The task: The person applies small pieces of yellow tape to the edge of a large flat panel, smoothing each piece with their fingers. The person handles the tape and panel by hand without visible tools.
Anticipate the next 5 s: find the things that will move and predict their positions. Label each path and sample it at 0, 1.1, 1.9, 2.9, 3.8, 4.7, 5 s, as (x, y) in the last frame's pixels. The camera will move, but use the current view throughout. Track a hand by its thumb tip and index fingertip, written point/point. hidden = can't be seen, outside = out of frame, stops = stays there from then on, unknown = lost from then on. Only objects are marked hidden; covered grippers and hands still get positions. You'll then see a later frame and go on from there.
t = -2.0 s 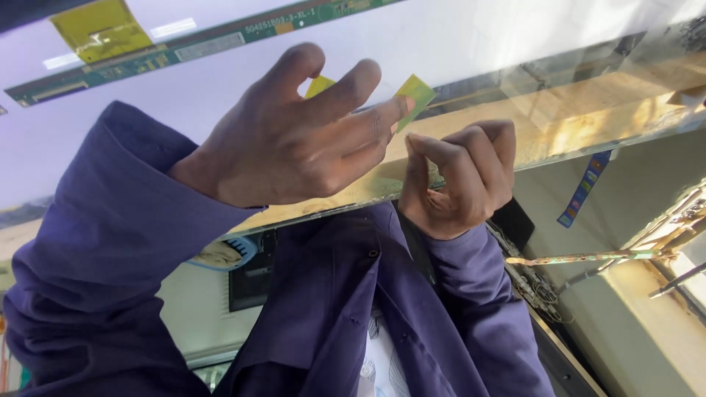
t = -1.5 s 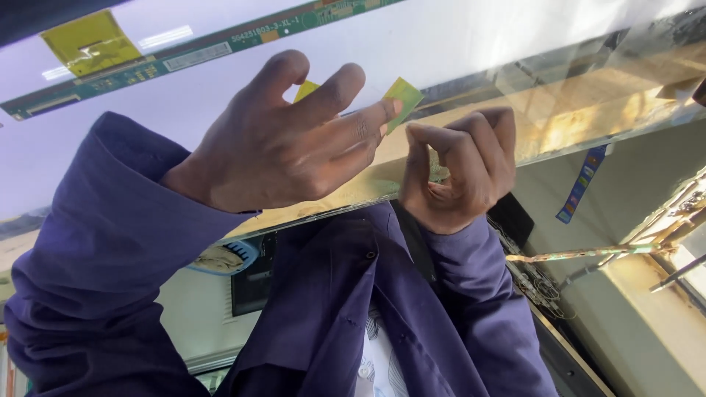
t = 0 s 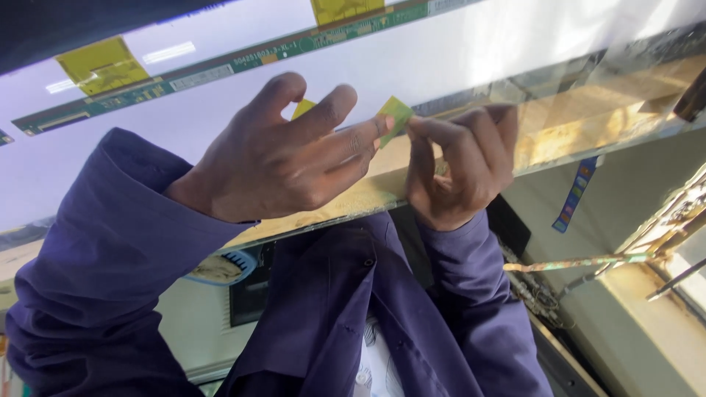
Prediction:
left hand: (359, 126)/(370, 130) (353, 126)/(375, 124) (351, 130)/(380, 127) (354, 136)/(382, 130) (356, 129)/(367, 131) (351, 130)/(375, 124) (362, 135)/(383, 138)
right hand: (427, 120)/(420, 126) (435, 114)/(429, 121) (415, 141)/(406, 145) (401, 150)/(395, 157) (391, 147)/(391, 156) (403, 142)/(397, 152) (416, 147)/(419, 153)

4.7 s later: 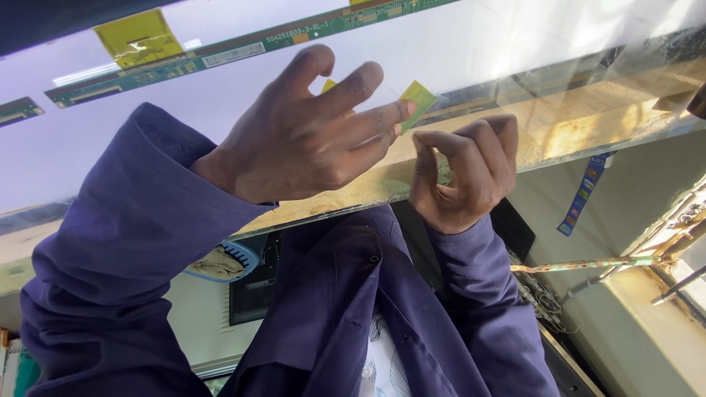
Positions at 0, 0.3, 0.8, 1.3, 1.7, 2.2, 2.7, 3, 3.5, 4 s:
yellow rectangular film piece with a dark line: (416, 104) (413, 98) (417, 94) (419, 96) (425, 98) (423, 95) stops
left hand: (380, 117)/(404, 111) (392, 119)/(413, 123) (391, 117)/(431, 109) (401, 110)/(406, 111) (394, 130)/(413, 130) (388, 124)/(411, 115) (389, 116)/(399, 105) (386, 118)/(397, 104) (389, 115)/(388, 101) (392, 115)/(392, 101)
right hand: (430, 130)/(423, 139) (444, 134)/(445, 141) (447, 134)/(445, 139) (448, 133)/(446, 139) (447, 132)/(445, 136) (450, 124)/(445, 127) (427, 128)/(421, 135) (419, 119)/(410, 126) (429, 129)/(414, 130) (435, 128)/(418, 130)

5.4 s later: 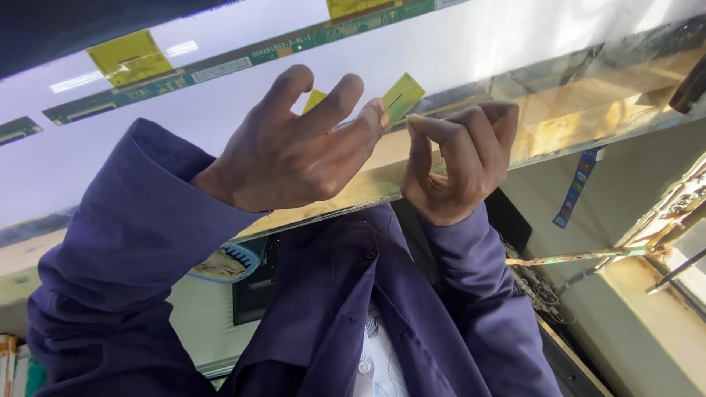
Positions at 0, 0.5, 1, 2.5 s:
left hand: (368, 121)/(377, 105) (373, 125)/(384, 112) (378, 122)/(394, 108) (379, 125)/(393, 115)
right hand: (429, 125)/(413, 129) (429, 118)/(430, 126) (425, 110)/(418, 120) (430, 120)/(425, 127)

